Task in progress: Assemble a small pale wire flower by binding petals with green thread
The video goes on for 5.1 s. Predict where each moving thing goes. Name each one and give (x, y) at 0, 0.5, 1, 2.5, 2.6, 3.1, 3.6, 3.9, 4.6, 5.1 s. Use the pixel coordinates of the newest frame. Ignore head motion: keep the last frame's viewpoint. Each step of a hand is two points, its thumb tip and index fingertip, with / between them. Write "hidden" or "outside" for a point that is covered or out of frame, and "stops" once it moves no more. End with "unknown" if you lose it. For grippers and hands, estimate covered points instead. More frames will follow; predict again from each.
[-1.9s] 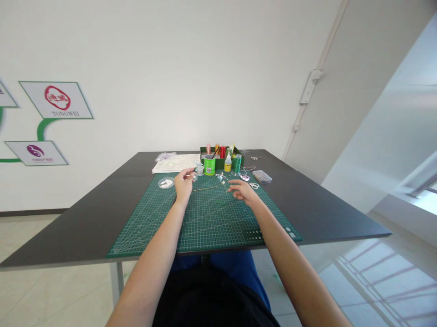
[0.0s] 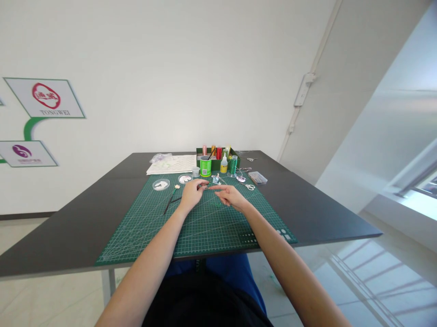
small pale wire flower: (214, 181) (214, 181) (214, 181) (222, 193) (223, 194) (226, 195) (224, 189) (221, 185) (217, 181) (215, 179)
left hand: (205, 187)/(210, 184) (204, 186)/(209, 183) (204, 187)/(209, 184) (213, 195)/(215, 195) (214, 196)/(216, 196) (217, 197)/(219, 197) (215, 192)/(217, 191) (213, 189)/(214, 188) (207, 185)/(210, 182) (206, 186)/(210, 182)
right hand: (215, 193)/(208, 189) (215, 194)/(208, 191) (216, 194)/(209, 192) (224, 182)/(218, 182) (224, 180)/(217, 180) (221, 182)/(215, 179) (223, 189)/(215, 186) (223, 192)/(216, 189) (221, 195)/(216, 195) (222, 195)/(219, 197)

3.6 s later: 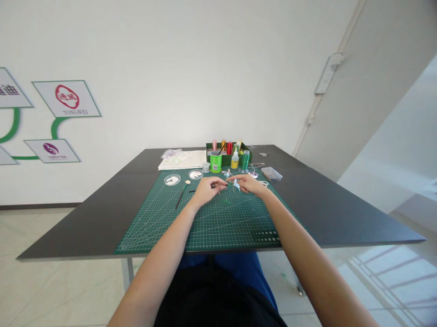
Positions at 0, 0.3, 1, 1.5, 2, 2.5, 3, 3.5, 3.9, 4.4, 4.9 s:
small pale wire flower: (236, 184) (233, 180) (228, 176) (226, 174) (224, 172) (219, 169) (217, 168) (218, 169) (223, 172) (226, 174) (226, 175)
left hand: (226, 187)/(228, 186) (224, 185)/(225, 183) (218, 181)/(220, 178) (216, 181)/(220, 177) (216, 180)/(219, 176) (213, 177)/(215, 173) (212, 175)/(213, 171) (214, 177)/(216, 173) (216, 179)/(218, 175) stops
right hand: (234, 184)/(226, 181) (235, 187)/(227, 184) (232, 191)/(226, 190) (234, 190)/(230, 192) (236, 193)/(233, 195) (243, 191)/(240, 194) (257, 180)/(254, 180) (270, 179)/(277, 169) (241, 178)/(239, 169) (225, 188)/(219, 182) (227, 186)/(221, 184)

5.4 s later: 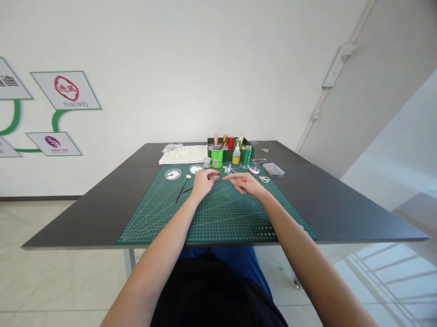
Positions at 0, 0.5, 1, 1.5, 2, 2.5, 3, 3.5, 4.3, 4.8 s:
small pale wire flower: (227, 170) (231, 183) (236, 188) (239, 192) (240, 193) (240, 189) (238, 182) (231, 173) (219, 164) (216, 162)
left hand: (217, 177)/(220, 174) (221, 185)/(224, 183) (225, 191)/(228, 190) (229, 193)/(232, 193) (229, 193)/(233, 193) (230, 190)/(233, 190) (230, 186)/(229, 184) (224, 178)/(227, 173) (215, 173)/(216, 167) (213, 171)/(214, 165)
right hand: (230, 181)/(223, 181) (235, 181)/(228, 182) (237, 177)/(230, 177) (236, 176)/(229, 176) (235, 175)/(228, 175) (234, 177)/(228, 177) (233, 180)/(228, 180) (231, 183)/(226, 184) (236, 183)/(233, 186) (255, 178)/(250, 178)

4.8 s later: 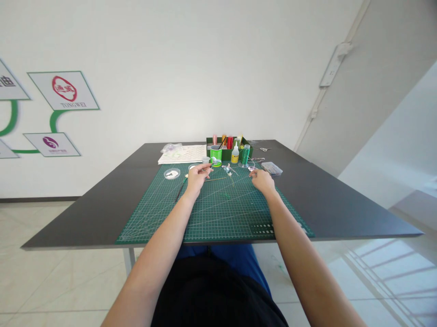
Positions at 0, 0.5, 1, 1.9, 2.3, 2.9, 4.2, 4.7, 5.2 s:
small pale wire flower: (214, 162) (209, 159) (207, 158) (207, 158) (208, 165) (224, 167) (226, 173) (228, 182) (233, 188)
left hand: (212, 170)/(212, 164) (209, 168)/(209, 163) (207, 167)/(207, 161) (206, 166)/(205, 160) (210, 168)/(210, 163) (214, 172)/(217, 167) (216, 180)/(218, 178) (217, 183)/(221, 184) (222, 188)/(225, 189)
right hand: (253, 177)/(249, 177) (264, 178)/(262, 174) (273, 175)/(282, 166) (277, 172)/(282, 167) (268, 166)/(269, 160) (219, 179)/(214, 171) (225, 188)/(220, 188) (227, 186)/(221, 186) (232, 177)/(225, 176)

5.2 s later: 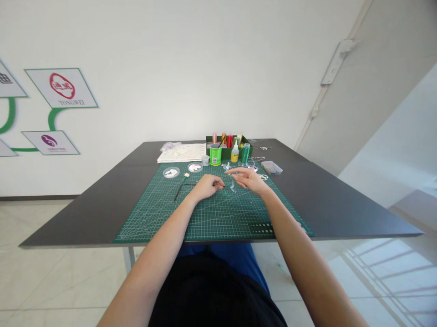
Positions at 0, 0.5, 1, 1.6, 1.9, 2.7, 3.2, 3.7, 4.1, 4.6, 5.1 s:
small pale wire flower: (232, 187) (237, 190) (236, 184) (230, 173) (229, 171) (224, 167) (221, 164) (216, 162) (215, 164) (216, 167) (221, 170)
left hand: (221, 187)/(225, 188) (225, 191)/(229, 191) (227, 186)/(228, 187) (221, 176)/(223, 176) (218, 174)/(221, 173) (215, 172)/(217, 169) (212, 170)/(215, 167) (208, 169)/(212, 166) (207, 170)/(211, 168) (208, 172)/(211, 170) (210, 175)/(215, 174)
right hand: (232, 176)/(225, 175) (232, 174)/(226, 172) (231, 177)/(227, 177) (229, 179)/(226, 180) (228, 180)/(224, 180) (228, 183)/(224, 184) (228, 185)/(224, 186) (228, 186)/(224, 187) (228, 187)/(223, 188) (228, 187)/(222, 189) (230, 186)/(223, 185)

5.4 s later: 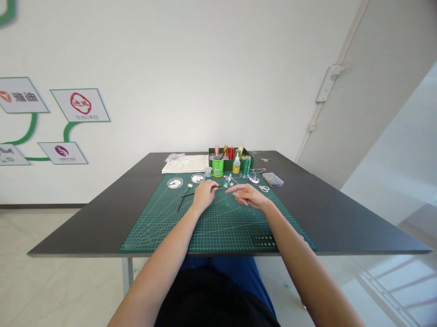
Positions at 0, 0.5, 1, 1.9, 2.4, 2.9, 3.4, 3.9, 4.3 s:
small pale wire flower: (226, 185) (228, 187) (233, 194) (238, 198) (239, 195) (239, 197) (240, 200) (237, 193) (233, 187)
left hand: (215, 188)/(220, 188) (217, 190)/(221, 190) (222, 195)/(227, 195) (228, 199)/(232, 200) (229, 198)/(232, 198) (231, 199)/(229, 194) (232, 202)/(227, 196) (229, 196)/(231, 193) (225, 189)/(227, 188)
right hand: (233, 195)/(226, 193) (234, 194)/(228, 194) (236, 189)/(229, 186) (235, 185)/(229, 182) (233, 186)/(229, 185) (233, 187)/(228, 186) (232, 188)/(227, 186) (233, 190)/(228, 189) (231, 194)/(227, 193)

